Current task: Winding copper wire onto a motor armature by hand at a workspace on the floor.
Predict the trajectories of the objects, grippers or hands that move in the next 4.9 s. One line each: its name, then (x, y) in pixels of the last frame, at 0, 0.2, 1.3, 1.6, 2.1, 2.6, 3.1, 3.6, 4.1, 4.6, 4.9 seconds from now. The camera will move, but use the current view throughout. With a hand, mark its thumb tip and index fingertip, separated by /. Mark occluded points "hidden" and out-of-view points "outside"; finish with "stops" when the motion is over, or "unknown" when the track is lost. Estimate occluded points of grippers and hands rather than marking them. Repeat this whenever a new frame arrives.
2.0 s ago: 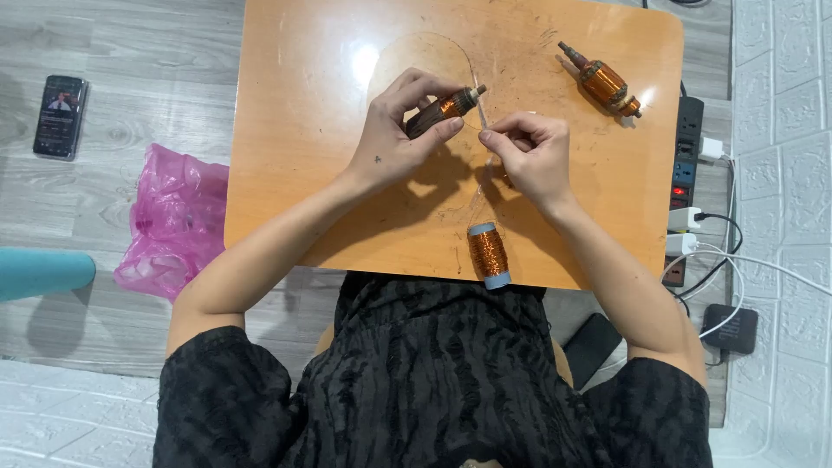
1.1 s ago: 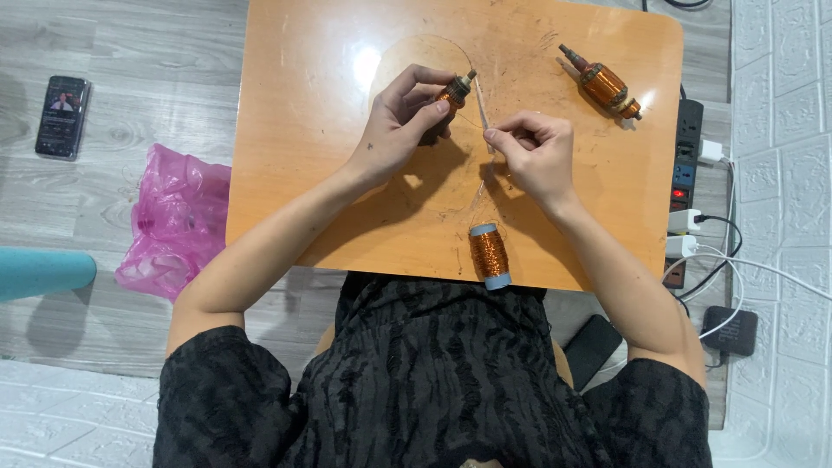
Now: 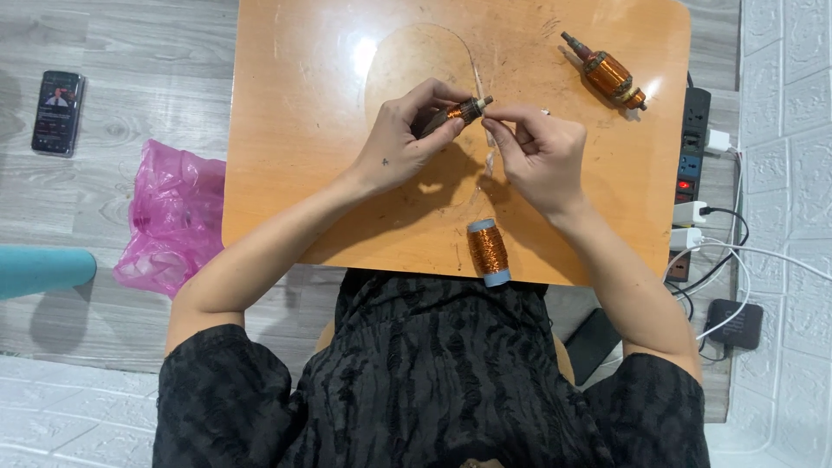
right hand: (489, 120)/(488, 117) (498, 115)/(499, 111) (485, 142)/(483, 143) (490, 138)/(486, 133) (492, 128)/(492, 126) (491, 126)/(494, 124) (490, 127)/(493, 123) (491, 129)/(497, 126) stops

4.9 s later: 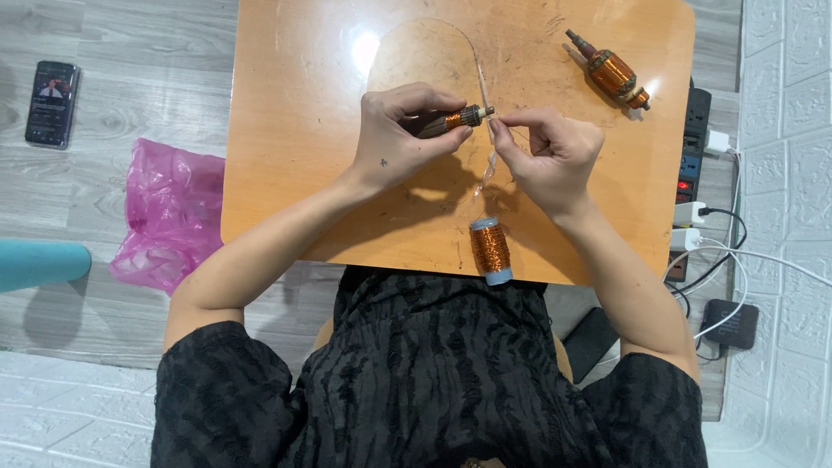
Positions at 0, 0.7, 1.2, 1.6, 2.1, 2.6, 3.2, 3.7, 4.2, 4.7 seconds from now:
left hand: (464, 129)/(465, 106) (465, 141)/(459, 116) (466, 145)/(456, 131) (445, 130)/(461, 127) (464, 135)/(457, 130) (459, 147)/(455, 131) (460, 141)/(455, 128) stops

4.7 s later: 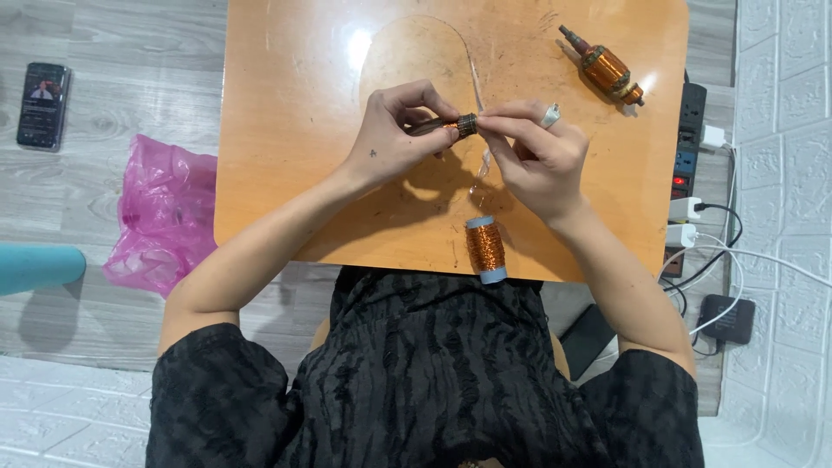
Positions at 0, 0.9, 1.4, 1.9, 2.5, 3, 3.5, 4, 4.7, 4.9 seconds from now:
left hand: (455, 136)/(450, 125) (456, 134)/(458, 116) (453, 134)/(452, 116) (454, 134)/(452, 114) (457, 133)/(450, 115) (450, 138)/(447, 104) (450, 143)/(456, 125) (453, 148)/(456, 128) (453, 152)/(457, 133) (453, 154)/(458, 136)
right hand: (485, 127)/(480, 124) (475, 127)/(475, 126) (481, 125)/(482, 115) (488, 121)/(493, 105) (487, 121)/(498, 107) (488, 126)/(493, 122) (486, 120)/(495, 117) (486, 117)/(494, 119) stops

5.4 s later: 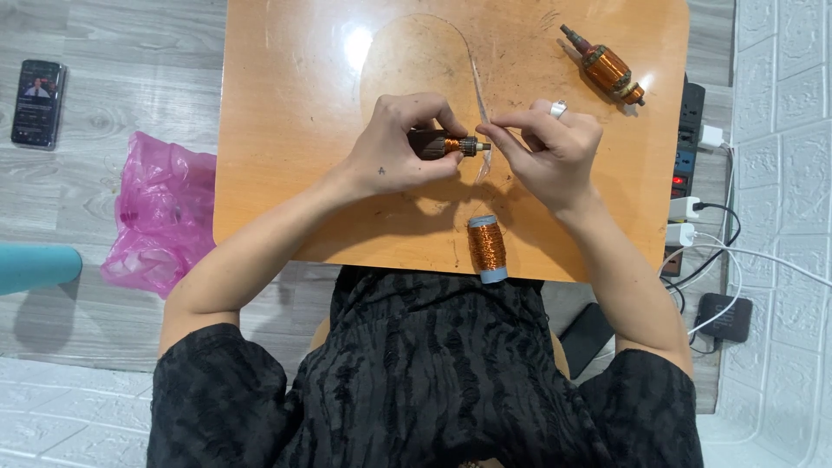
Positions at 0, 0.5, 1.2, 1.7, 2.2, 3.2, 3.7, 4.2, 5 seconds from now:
dark motor armature with partial copper winding: (437, 144) (439, 144) (440, 137) (439, 123) (443, 127) (440, 116) stops
left hand: (457, 154)/(460, 133) (459, 155)/(465, 132) (456, 150)/(476, 133) (453, 127)/(466, 104) (453, 126)/(467, 105) (457, 121)/(471, 98) (444, 109)/(466, 81) (453, 114)/(475, 77) (457, 123)/(476, 101)
right hand: (485, 117)/(495, 123) (485, 128)/(496, 123) (492, 128)/(498, 132) (491, 127)/(488, 121) (485, 132)/(485, 127) (491, 131)/(487, 122) (502, 120)/(499, 119) (493, 136)/(492, 129) (478, 146)/(474, 134)

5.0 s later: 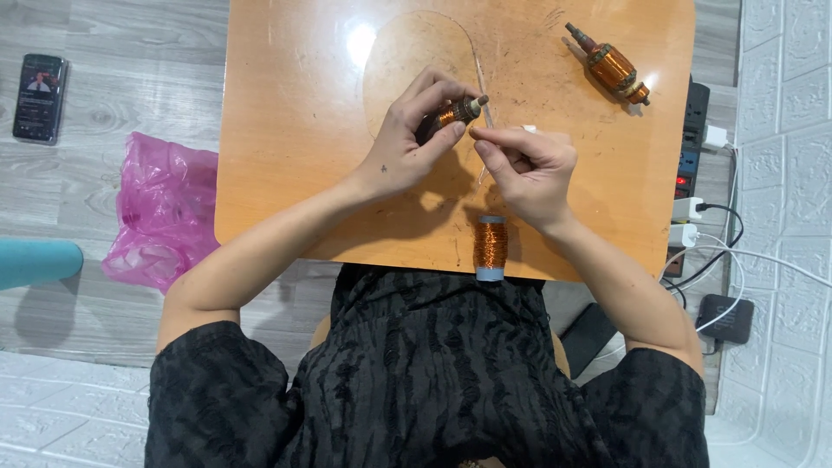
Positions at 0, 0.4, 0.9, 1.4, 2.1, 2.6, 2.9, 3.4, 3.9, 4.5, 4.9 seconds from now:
left hand: (459, 124)/(479, 102) (463, 127)/(480, 103) (464, 131)/(487, 106) (466, 134)/(492, 101) (467, 137)/(489, 100) (464, 137)/(487, 104) (466, 139)/(488, 103) (467, 134)/(484, 96) (466, 127)/(476, 84) stops
right hand: (480, 147)/(477, 135) (476, 151)/(471, 139) (477, 152)/(471, 141) (480, 148)/(472, 134) (478, 143)/(473, 143) (467, 153)/(467, 140) (470, 150)/(471, 142) (477, 140)/(471, 141) (462, 150)/(467, 136) (476, 141)/(470, 141) (475, 138)/(470, 138)

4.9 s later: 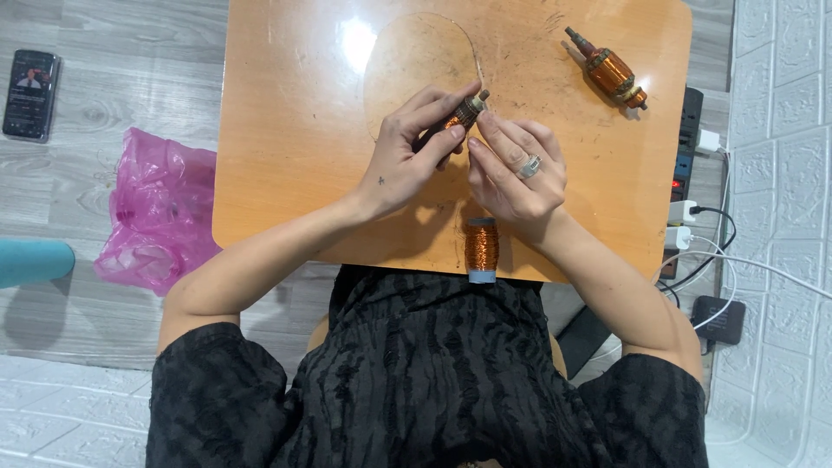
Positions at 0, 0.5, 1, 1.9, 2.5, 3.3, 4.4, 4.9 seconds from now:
dark motor armature with partial copper winding: (447, 127) (448, 127) (446, 127) (450, 147) (452, 151) (451, 152) (445, 132) (440, 140)
left hand: (458, 132)/(478, 86) (464, 129)/(480, 87) (466, 127)/(479, 85) (478, 145)/(491, 115) (478, 154)/(489, 131) (476, 157)/(487, 140) (457, 121)/(471, 95) (451, 110)/(465, 92)
right hand: (475, 140)/(470, 139) (475, 141)/(469, 141) (464, 162)/(462, 139) (488, 138)/(500, 134) (489, 138)/(488, 143) (491, 139)/(490, 140) (458, 157)/(459, 152) (462, 149)/(457, 145)

